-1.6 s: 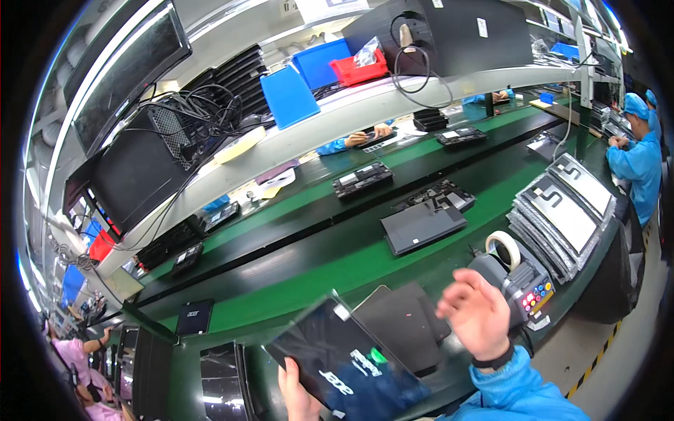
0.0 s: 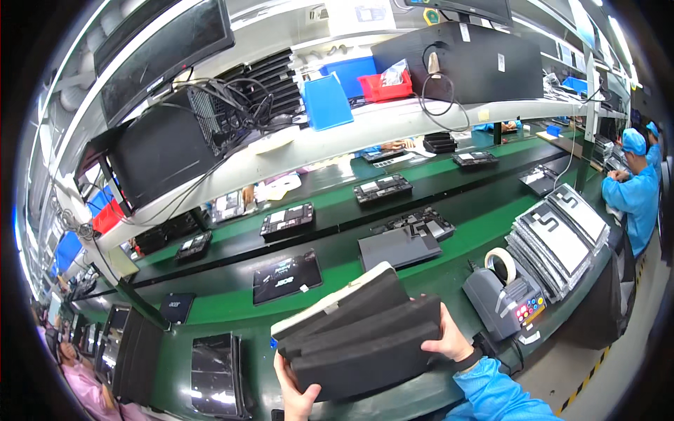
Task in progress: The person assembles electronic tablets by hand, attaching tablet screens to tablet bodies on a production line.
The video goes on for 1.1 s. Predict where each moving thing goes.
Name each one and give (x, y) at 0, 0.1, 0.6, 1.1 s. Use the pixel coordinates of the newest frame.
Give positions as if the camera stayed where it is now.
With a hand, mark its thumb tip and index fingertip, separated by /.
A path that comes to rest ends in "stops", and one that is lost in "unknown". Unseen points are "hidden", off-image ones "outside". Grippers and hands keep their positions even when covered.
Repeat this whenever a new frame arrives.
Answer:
left hand: (311, 378)/(285, 353) (323, 385)/(284, 352) (332, 371)/(309, 350) (320, 350)/(317, 347)
right hand: (420, 348)/(426, 295) (430, 354)/(428, 293) (425, 315)/(407, 315) (417, 310)/(414, 299)

